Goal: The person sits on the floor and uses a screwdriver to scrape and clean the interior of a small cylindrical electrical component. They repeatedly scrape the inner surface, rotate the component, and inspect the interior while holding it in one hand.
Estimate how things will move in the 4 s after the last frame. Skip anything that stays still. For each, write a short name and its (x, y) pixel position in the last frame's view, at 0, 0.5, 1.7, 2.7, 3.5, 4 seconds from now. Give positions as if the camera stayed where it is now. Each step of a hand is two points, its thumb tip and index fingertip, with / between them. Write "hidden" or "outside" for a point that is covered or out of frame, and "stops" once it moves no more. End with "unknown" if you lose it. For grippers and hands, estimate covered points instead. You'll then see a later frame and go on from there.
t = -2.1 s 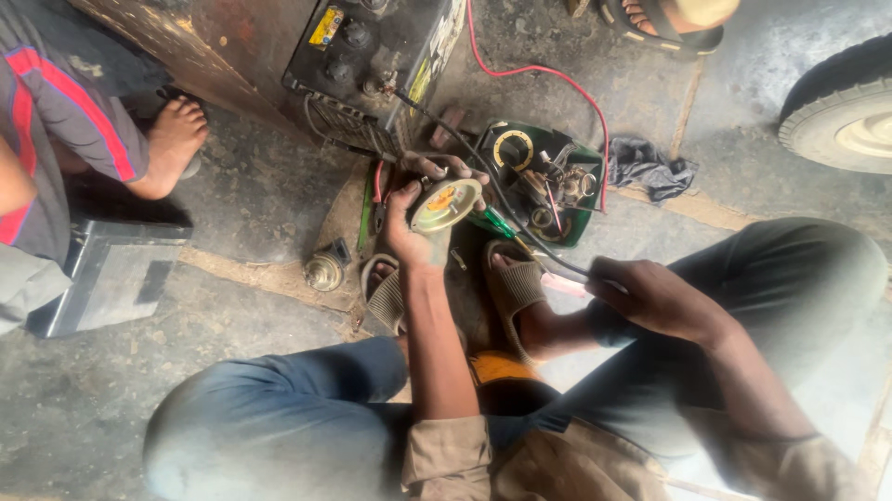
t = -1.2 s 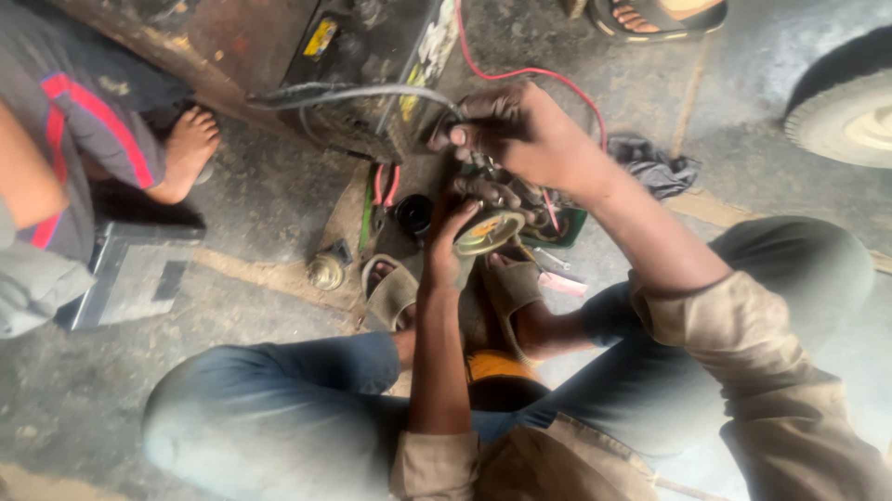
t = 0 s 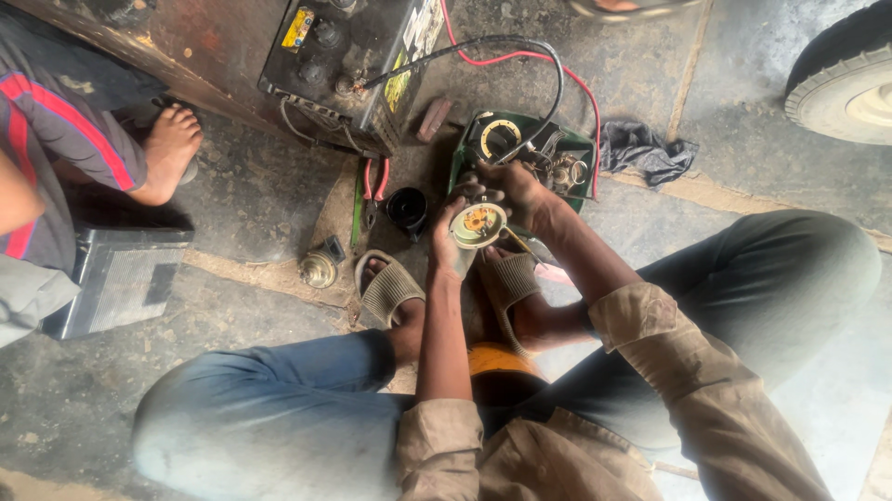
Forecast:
black battery cable: (537, 43) (539, 42) (563, 40) (559, 27) (546, 12) (552, 11)
red battery cable: (527, 53) (527, 53) (597, 73) (489, 134) (496, 113) (528, 111)
right hand: (481, 166)/(474, 177) (505, 164)/(494, 180) (814, 106)/(793, 96) (513, 368)/(499, 353) (505, 226)/(513, 222) (502, 215)/(521, 215)

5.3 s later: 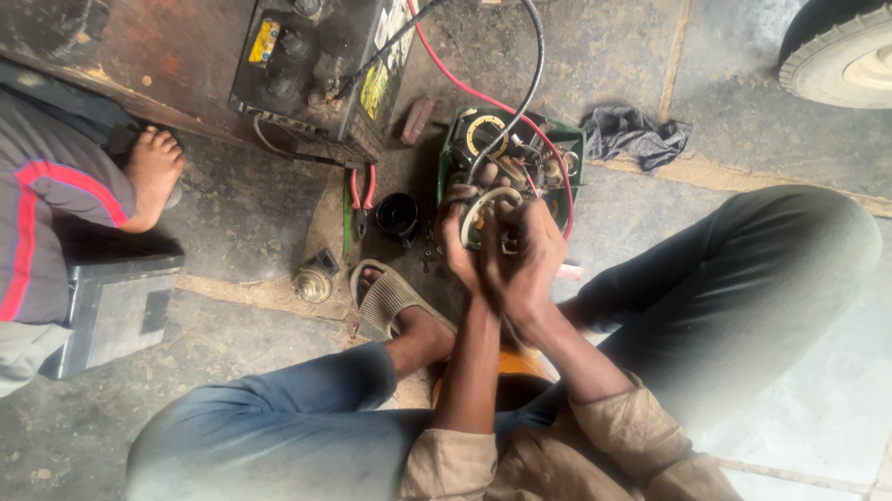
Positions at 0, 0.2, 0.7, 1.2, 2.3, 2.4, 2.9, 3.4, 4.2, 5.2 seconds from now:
round metal horn housing with orange interior: (485, 217) (484, 220) (479, 222) (474, 224) (471, 226) (470, 226) (471, 224) (478, 226) (474, 224) (473, 252)
black battery cable: (530, 4) (531, 9) (531, 14) (523, 12) (521, 15) (519, 15) (515, 15) (526, 21) (526, 19) (504, 62)
red battery cable: (509, 110) (503, 113) (500, 115) (506, 116) (514, 113) (515, 113) (491, 122) (516, 115) (507, 115) (573, 132)
left hand: (453, 206)/(471, 188) (454, 209)/(472, 190) (446, 212)/(466, 194) (441, 213)/(459, 195) (441, 213)/(457, 191) (441, 212)/(456, 190) (441, 211)/(458, 187) (451, 211)/(468, 191) (445, 211)/(463, 189) (472, 218)/(487, 213)
right hand: (495, 218)/(508, 221) (490, 218)/(505, 221) (483, 218)/(500, 230) (479, 223)/(497, 229) (481, 221)/(492, 219) (480, 223)/(490, 219) (488, 223)/(500, 226) (491, 218)/(502, 219) (491, 220)/(504, 221) (602, 180)/(592, 166)

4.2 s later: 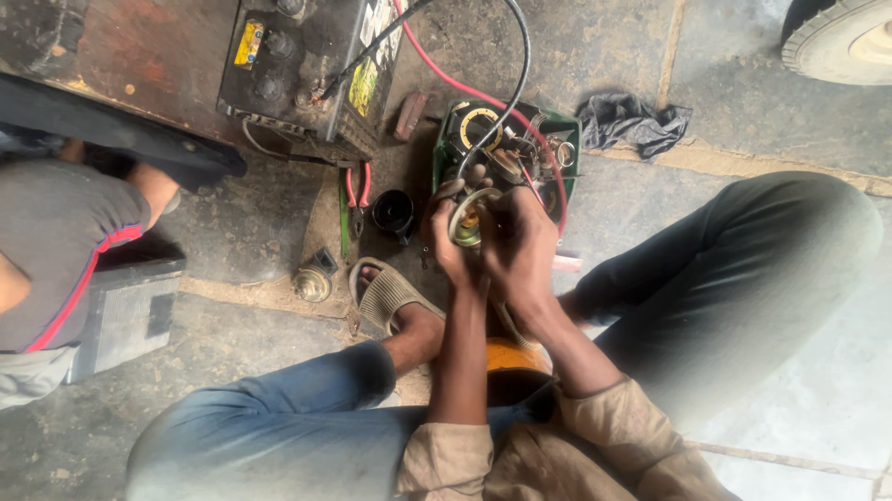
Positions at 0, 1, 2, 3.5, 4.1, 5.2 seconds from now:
round metal horn housing with orange interior: (471, 217) (469, 247) (386, 258) (399, 239) (394, 230) (382, 243)
black battery cable: (511, 4) (491, 52) (434, 84) stops
red battery cable: (499, 104) (567, 121) (531, 101) stops
small metal contact strip: hidden hidden hidden (419, 189) hidden (541, 204)
left hand: (442, 205)/(459, 181) (470, 211)/(486, 205) (364, 236)/(380, 235) (394, 217)/(396, 216) (389, 207)/(394, 202) (375, 223)/(362, 225)
right hand: (486, 212)/(500, 212) (602, 167)/(591, 153) (441, 261)/(438, 244) (430, 207)/(430, 203) (376, 338)/(328, 311) (574, 207)/(568, 193)

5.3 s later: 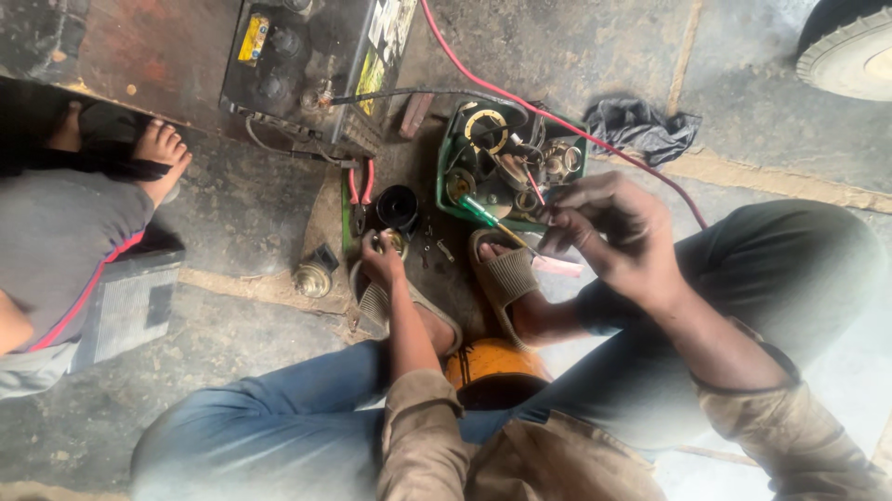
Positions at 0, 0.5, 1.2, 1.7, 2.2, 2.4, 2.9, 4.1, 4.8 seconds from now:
small metal contact strip: (545, 217) (548, 213) (554, 210) (560, 212) (553, 245) (553, 251) (550, 278) hidden hidden
reddish sharpening stone: (414, 114) (414, 114) (414, 114) (430, 109) (422, 140) (422, 131) (430, 146) (435, 258) (442, 263)
green-handled screwdriver: (492, 220) (492, 220) (492, 220) (492, 220) (492, 220) (492, 220) (492, 220) (480, 208) (512, 239)
left hand: (381, 220)/(367, 218) (375, 230)/(361, 231) (433, 147)/(404, 135) (425, 136)/(410, 135) (416, 164)/(404, 152) (415, 150)/(402, 135) (412, 169)/(400, 144) (435, 249)/(414, 255) (445, 254)/(418, 252)
right hand: (567, 224)/(569, 201) (552, 232)/(552, 209) (559, 227)/(552, 208) (564, 228)/(559, 215) (561, 265)/(562, 242) (559, 269)/(554, 247) (561, 294)/(545, 260) (490, 210)/(497, 192) (517, 188)/(523, 158)

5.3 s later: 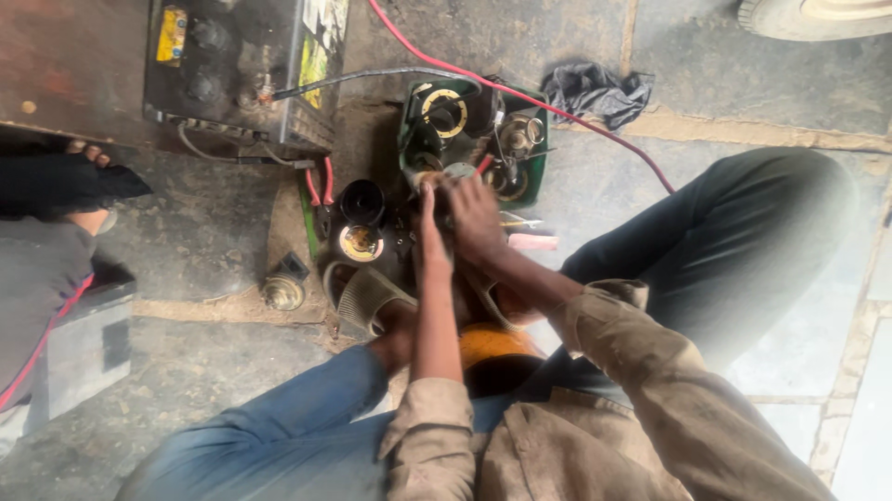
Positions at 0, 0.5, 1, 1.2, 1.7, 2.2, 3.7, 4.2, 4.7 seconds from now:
snail horn with rusty back and coiled wire: (435, 188) (391, 209) (400, 212) (401, 212) (404, 199) (398, 187) (383, 164) (417, 167) (322, 252)
black snail horn with chrome back: (481, 111) (481, 111) (486, 109) (484, 113) (488, 128) (470, 156) (460, 198) (409, 170) (369, 148)
left hand: (419, 192)/(429, 185) (387, 207)/(393, 195) (389, 211)/(396, 195) (391, 211)/(396, 194) (393, 199)/(399, 183) (370, 188)/(392, 161) (413, 170)/(360, 121) (456, 185)/(354, 127) (278, 262)/(298, 224)
right hand: (450, 211)/(449, 176) (458, 213)/(458, 201) (474, 115)/(508, 93) (474, 114)/(505, 98) (500, 121)/(483, 103) (486, 161)/(485, 120) (457, 225)/(477, 175) (418, 213)/(410, 184) (379, 148)/(364, 123)

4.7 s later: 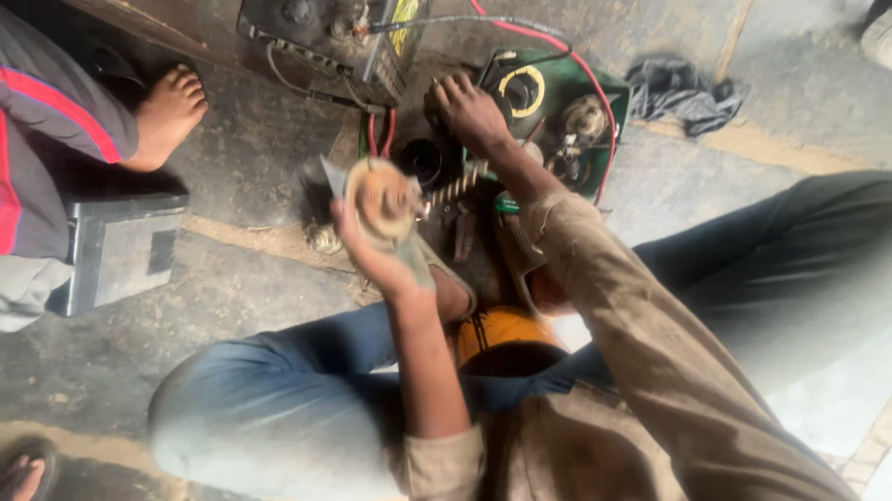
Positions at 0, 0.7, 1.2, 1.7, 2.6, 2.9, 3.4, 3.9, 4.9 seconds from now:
green-handled screwdriver: (509, 206) (509, 206) (509, 206) (509, 206) (567, 218) (558, 221) (558, 221) (558, 221) hidden
snail horn with rusty back and coiled wire: (379, 202) (373, 207) (374, 203) (372, 208) (393, 199) (400, 197) (404, 193) (406, 190) (438, 188)
small silver wrench: hidden hidden hidden hidden hidden (570, 204) (575, 199) (600, 196) (494, 193)
left hand: (339, 201)/(360, 170) (325, 211)/(346, 183) (322, 208)/(349, 180) (322, 211)/(346, 183) (344, 197)/(370, 172) (350, 192)/(376, 167) (355, 188)/(381, 165) (358, 184)/(384, 162) (390, 175)/(422, 156)
right hand: (444, 113)/(435, 84) (462, 158)/(448, 137) (471, 270)/(470, 265) (509, 210)/(515, 200) (574, 220)/(578, 213) (573, 206)/(586, 199) (561, 208)/(576, 204) (590, 200)/(587, 208) (499, 205)/(497, 191)

